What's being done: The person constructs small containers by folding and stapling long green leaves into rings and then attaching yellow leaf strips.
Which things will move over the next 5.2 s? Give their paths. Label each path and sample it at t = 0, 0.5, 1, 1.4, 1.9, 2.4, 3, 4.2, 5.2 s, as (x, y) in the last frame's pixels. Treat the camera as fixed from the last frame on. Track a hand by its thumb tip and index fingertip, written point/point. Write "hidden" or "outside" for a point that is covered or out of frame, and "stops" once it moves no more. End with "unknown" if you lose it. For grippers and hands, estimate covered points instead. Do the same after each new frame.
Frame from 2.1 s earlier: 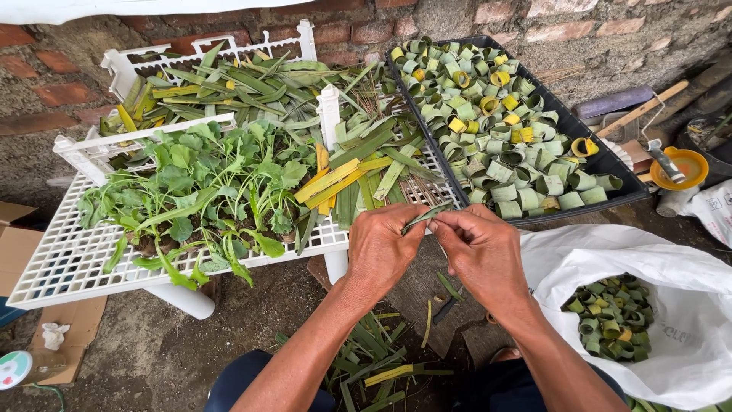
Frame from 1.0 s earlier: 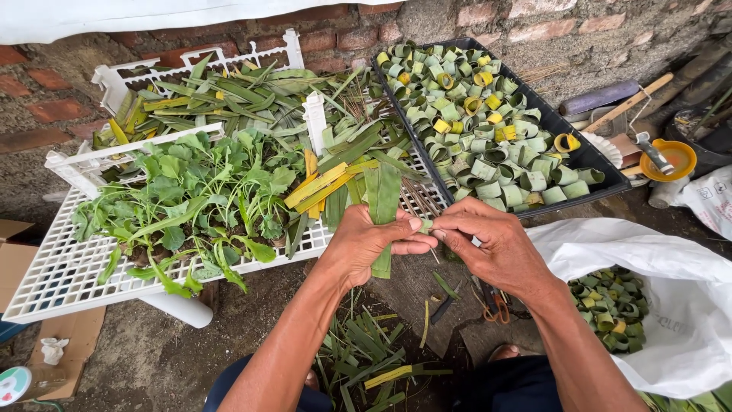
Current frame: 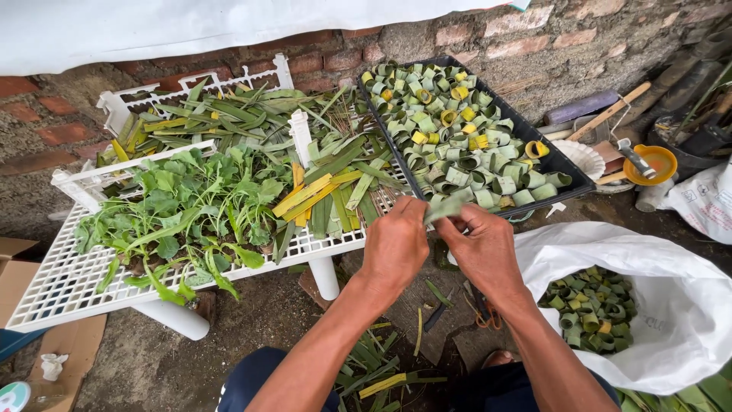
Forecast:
small green leaf ring: (456, 208) (497, 191) hidden hidden hidden hidden hidden hidden hidden
bunch of green leaf strips: (444, 209) (473, 178) (546, 180) (450, 115) (377, 186) (385, 166) (399, 211) (361, 201) (363, 205)
green leaf strip: hidden hidden hidden hidden hidden (412, 160) (419, 209) (406, 207) (399, 212)
thin wooden pin stick: hidden hidden hidden (546, 270) (521, 263) hidden hidden hidden hidden
left hand: (421, 224)/(428, 217) (493, 195)/(491, 202) (546, 204)/(543, 191) (475, 136)/(450, 124) (385, 180)/(398, 174) (401, 173)/(404, 170) (423, 233)/(426, 218) (391, 213)/(389, 202) (392, 206)/(385, 187)
right hand: (438, 212)/(430, 214) (504, 197)/(500, 198) (564, 194)/(558, 197) (574, 195)/(571, 200) (529, 175)/(529, 178) (446, 188)/(459, 159) (427, 198)/(438, 166) (434, 194)/(422, 185) (407, 213)/(410, 202)

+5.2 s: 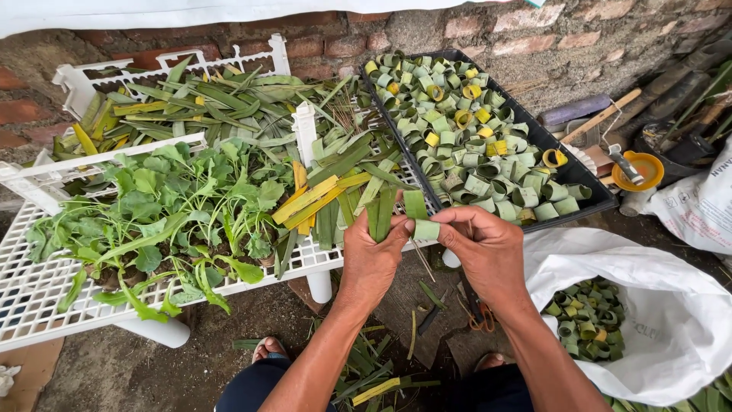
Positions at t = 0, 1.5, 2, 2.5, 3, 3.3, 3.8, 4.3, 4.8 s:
bunch of green leaf strips: (381, 215) (366, 208) (372, 206) (407, 226) (386, 209) (375, 216) (387, 222) (431, 219) (432, 188)
green leaf strip: (423, 225) (407, 219) (411, 213) (419, 227) (418, 217) (416, 220) (426, 235) (446, 217) (464, 200)
left hand: (414, 218)/(407, 196) (409, 220)/(400, 215) (414, 214)/(403, 202) (415, 222)/(418, 210) (416, 229)/(411, 220) (416, 227)/(409, 224) (425, 235)/(424, 235) (429, 231)/(435, 228) (463, 201)/(458, 203)
right hand: (434, 228)/(436, 215) (445, 217)/(430, 192) (433, 231)/(429, 211) (431, 232)/(418, 216) (432, 229)/(423, 222) (436, 227)/(424, 221) (441, 235)/(429, 234) (448, 227)/(438, 224) (521, 196)/(515, 193)

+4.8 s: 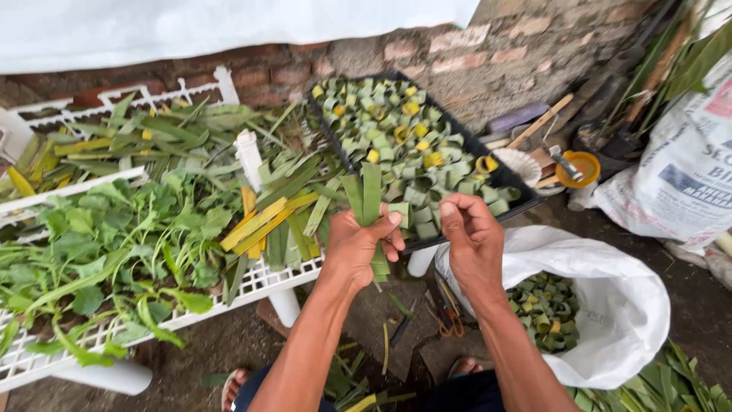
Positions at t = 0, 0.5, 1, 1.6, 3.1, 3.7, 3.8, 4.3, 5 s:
bunch of green leaf strips: (367, 206) (377, 172) (340, 185) (353, 205) (368, 202) (337, 204) (331, 206) (350, 225) (350, 220)
green leaf strip: hidden hidden hidden hidden hidden hidden hidden (367, 255) (403, 223)
left hand: (397, 215)/(393, 217) (394, 161)/(402, 171) (344, 194)/(338, 185) (355, 189)/(361, 183) (378, 205)/(391, 195) (349, 207)/(366, 195) (344, 209)/(358, 199) (365, 241)/(378, 250) (374, 223)/(388, 240)
right hand: (447, 205)/(442, 204) (479, 197)/(478, 194) (378, 245)/(385, 229) (379, 240)/(374, 233) (386, 250)/(382, 253) (376, 246)/(381, 245) (388, 234)/(399, 221) (393, 223)/(388, 210) (419, 212)/(417, 203)

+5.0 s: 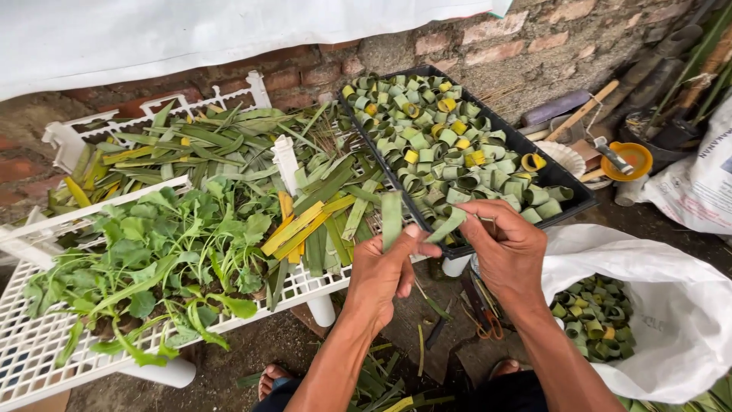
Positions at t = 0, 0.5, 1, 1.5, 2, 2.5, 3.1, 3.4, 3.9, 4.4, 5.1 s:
bunch of green leaf strips: (391, 221) (381, 220) (374, 222) (385, 226) (375, 221) (365, 212) (381, 214) (391, 216) (382, 216) (395, 222) (445, 228)
green leaf strip: (447, 224) (418, 242) (416, 242) (418, 243) (416, 242) (398, 219) (405, 209) (411, 212) (424, 228) (431, 246) (428, 229)
left hand: (416, 224)/(431, 242) (409, 238)/(408, 232) (399, 229)/(409, 232) (418, 245)/(414, 242) (414, 245)/(408, 237) (400, 219)/(390, 209) (402, 219)/(401, 207) (407, 220)/(407, 211) (425, 234)/(423, 230) (433, 251)/(433, 250) (420, 239)/(428, 232)
right hand: (465, 212)/(462, 203) (429, 238)/(427, 222) (426, 230)/(417, 221) (427, 230)/(423, 224) (433, 228)/(418, 229) (426, 234)/(419, 212) (420, 230)/(410, 213) (423, 230)/(411, 218) (442, 240)/(434, 232) (447, 245)/(434, 244) (445, 238)/(435, 235)

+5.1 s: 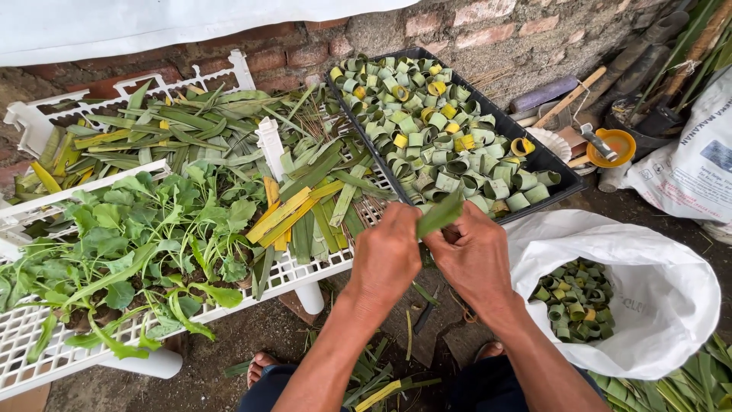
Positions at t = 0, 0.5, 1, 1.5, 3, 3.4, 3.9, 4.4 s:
bunch of green leaf strips: (438, 216) (378, 189) (385, 190) (385, 208) (386, 230) (367, 205) (378, 215) (352, 200)
green leaf strip: hidden hidden hidden (403, 223) (417, 224) (414, 227) (415, 227) (392, 209)
left hand: (413, 227)/(420, 221) (414, 206)/(412, 206) (419, 195)/(421, 192) (406, 214)/(414, 215) (399, 229)/(407, 208) (410, 211)/(408, 205) (418, 229)/(415, 224) (389, 210)/(384, 202)
right hand: (437, 226)/(428, 223) (446, 208)/(438, 205) (467, 166)/(468, 160) (443, 192)/(442, 168) (427, 224)/(425, 213) (421, 215)/(415, 207) (421, 218)/(424, 212) (437, 213)/(416, 184)

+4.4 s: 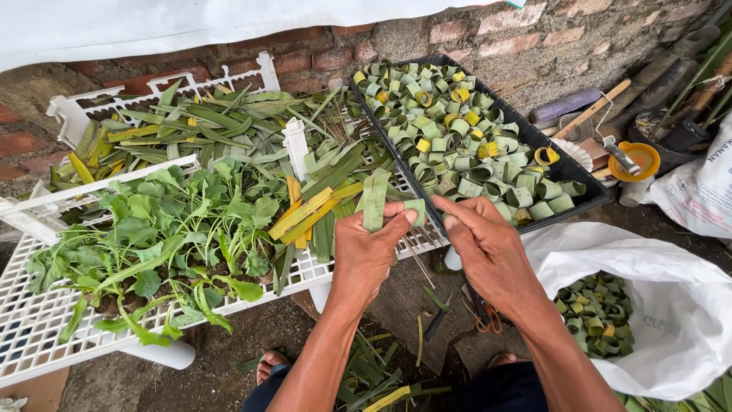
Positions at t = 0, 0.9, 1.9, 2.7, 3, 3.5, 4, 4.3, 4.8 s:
bunch of green leaf strips: (374, 201) (418, 229) (370, 220) (400, 204) (410, 199) (403, 194) (440, 252) (450, 232) (459, 231)
green leaf strip: (414, 212) hidden (424, 240) (445, 213) (455, 216) (496, 170) hidden hidden hidden
left hand: (411, 213)/(406, 205) (417, 233)/(433, 222) (422, 244)/(422, 242) (438, 223)/(444, 222) (456, 221)/(453, 220) (451, 209)/(444, 202) (482, 277)/(481, 278) (448, 240)/(453, 248) (453, 247)/(454, 247)
right hand: (460, 217)/(439, 188) (435, 241)/(427, 228) (442, 240)/(429, 240) (457, 227)/(447, 221) (479, 214)/(469, 211) (509, 184)/(511, 171) (457, 225)/(440, 215) (476, 206)/(464, 204) (474, 202)/(467, 194)

